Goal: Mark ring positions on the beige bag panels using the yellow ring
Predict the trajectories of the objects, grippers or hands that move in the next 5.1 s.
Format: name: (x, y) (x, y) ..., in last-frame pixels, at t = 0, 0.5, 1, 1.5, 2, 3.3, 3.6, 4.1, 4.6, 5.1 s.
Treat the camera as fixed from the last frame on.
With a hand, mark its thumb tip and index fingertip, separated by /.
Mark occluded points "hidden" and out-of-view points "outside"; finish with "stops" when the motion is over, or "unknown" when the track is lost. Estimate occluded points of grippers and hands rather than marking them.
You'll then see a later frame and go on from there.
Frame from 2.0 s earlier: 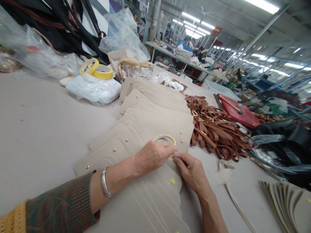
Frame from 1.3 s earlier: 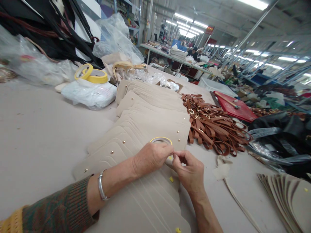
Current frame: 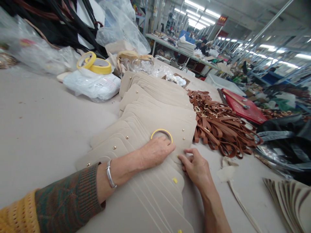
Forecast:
thin yellow tape ring: (161, 138) (163, 138) (165, 137) (167, 139) (165, 137) (160, 130) (160, 129) (164, 136) stops
left hand: (167, 150)/(169, 152) (172, 152)/(170, 153) (173, 150)/(182, 140) (173, 153)/(175, 154) (174, 149)/(173, 151) (168, 142)/(168, 142) (164, 141)/(166, 143) (171, 149)/(180, 142) (171, 150)/(172, 151) (171, 152)/(170, 154)
right hand: (180, 155)/(182, 154) (179, 155)/(176, 157) (184, 153)/(181, 149) (181, 155)/(177, 155) (185, 146)/(184, 149) (179, 151)/(177, 153) (182, 147)/(178, 145) (182, 152)/(180, 147) (180, 154)/(177, 152) (181, 152)/(180, 155)

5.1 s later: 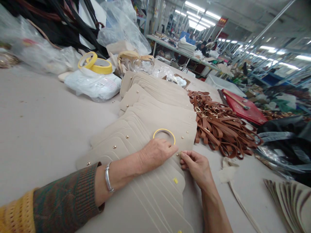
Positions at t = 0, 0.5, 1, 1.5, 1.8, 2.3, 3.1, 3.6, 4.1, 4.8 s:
left hand: (171, 152)/(170, 154) (169, 152)/(169, 154) (168, 150)/(169, 151) (173, 151)/(181, 146) (175, 153)/(182, 144) (174, 150)/(173, 152) (170, 150)/(170, 153) (169, 149)/(169, 152) (172, 147)/(171, 148) (176, 152)/(183, 147)
right hand: (181, 152)/(180, 155) (176, 154)/(176, 158) (178, 155)/(176, 159) (180, 156)/(178, 162) (182, 155)/(177, 151) (180, 152)/(178, 152) (180, 145)/(180, 148) (182, 148)/(181, 148) (178, 153)/(174, 155) (183, 154)/(180, 150)

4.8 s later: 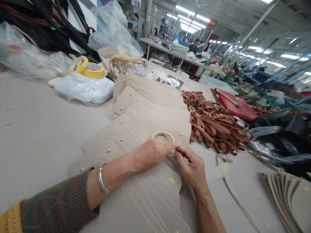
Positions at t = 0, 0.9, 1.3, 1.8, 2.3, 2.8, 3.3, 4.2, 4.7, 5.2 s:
thin yellow tape ring: (163, 139) (162, 140) (158, 138) (158, 137) (164, 141) (164, 141) (165, 141) (161, 138) (160, 136) (159, 133)
left hand: (171, 153)/(177, 147) (170, 152)/(169, 154) (166, 150)/(165, 151) (165, 149)/(166, 150) (170, 154)/(176, 153) (172, 155)/(177, 148) (173, 151)/(173, 154) (167, 151)/(167, 153) (168, 147)/(167, 149) (165, 145)/(166, 146)
right hand: (178, 154)/(175, 150) (181, 149)/(181, 151) (177, 151)/(177, 154) (179, 154)/(178, 155) (176, 156)/(176, 165) (178, 155)/(173, 155) (179, 146)/(179, 150) (181, 143)/(181, 144) (176, 148)/(174, 149) (184, 147)/(184, 144)

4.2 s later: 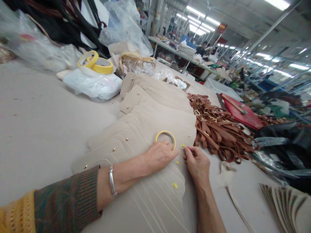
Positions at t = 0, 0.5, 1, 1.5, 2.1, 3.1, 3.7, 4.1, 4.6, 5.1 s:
thin yellow tape ring: (165, 140) (165, 138) (164, 135) (168, 140) (171, 144) (166, 139) (166, 139) (167, 139) (171, 140) (171, 143)
left hand: (171, 154)/(171, 156) (173, 150)/(172, 152) (170, 147)/(171, 149) (173, 153)/(179, 152) (178, 159)/(183, 152) (174, 152)/(173, 153) (173, 151)/(172, 152) (173, 152)/(172, 154) (178, 152)/(182, 151) (179, 157)/(184, 152)
right hand: (186, 147)/(185, 148) (180, 151)/(178, 153) (189, 151)/(188, 148) (178, 163)/(174, 165) (184, 160)/(180, 160) (188, 156)/(187, 159) (183, 157)/(184, 155) (184, 158)/(182, 161) (185, 157)/(183, 165) (185, 158)/(180, 157)

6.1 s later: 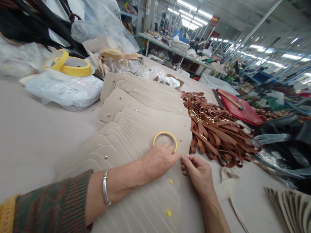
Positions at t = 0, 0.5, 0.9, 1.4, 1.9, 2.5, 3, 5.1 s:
thin yellow tape ring: (165, 143) (163, 141) (162, 130) (159, 139) (165, 143) (165, 146) (157, 144) (158, 143)
left hand: (173, 159)/(172, 160) (170, 156)/(170, 157) (171, 143)/(170, 143) (166, 152)/(166, 155) (173, 159)/(180, 153) (177, 162)/(172, 164) (163, 158)/(165, 161) (165, 156)/(163, 161)
right hand: (183, 157)/(182, 161) (186, 156)/(186, 156) (181, 155)/(179, 157) (181, 167)/(178, 170) (181, 160)/(177, 158) (179, 158)/(178, 162) (176, 165)/(176, 170) (172, 170)/(176, 186)

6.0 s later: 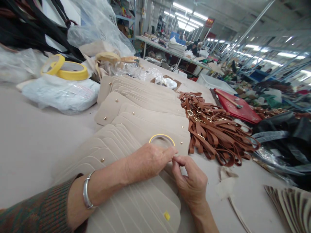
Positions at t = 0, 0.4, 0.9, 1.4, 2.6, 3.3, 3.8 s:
thin yellow tape ring: (162, 144) (164, 146) (157, 143) (157, 138) (165, 148) (160, 143) (159, 144)
left hand: (168, 160)/(172, 158) (174, 160)/(172, 164) (165, 157)/(165, 161) (166, 150)/(164, 152) (172, 165)/(172, 165) (168, 158)/(166, 160) (167, 160)/(166, 161)
right hand: (178, 162)/(173, 162) (179, 156)/(179, 160) (174, 163)/(174, 166) (177, 164)/(176, 164) (181, 166)/(176, 166) (179, 164)/(179, 168) (177, 162)/(179, 158)

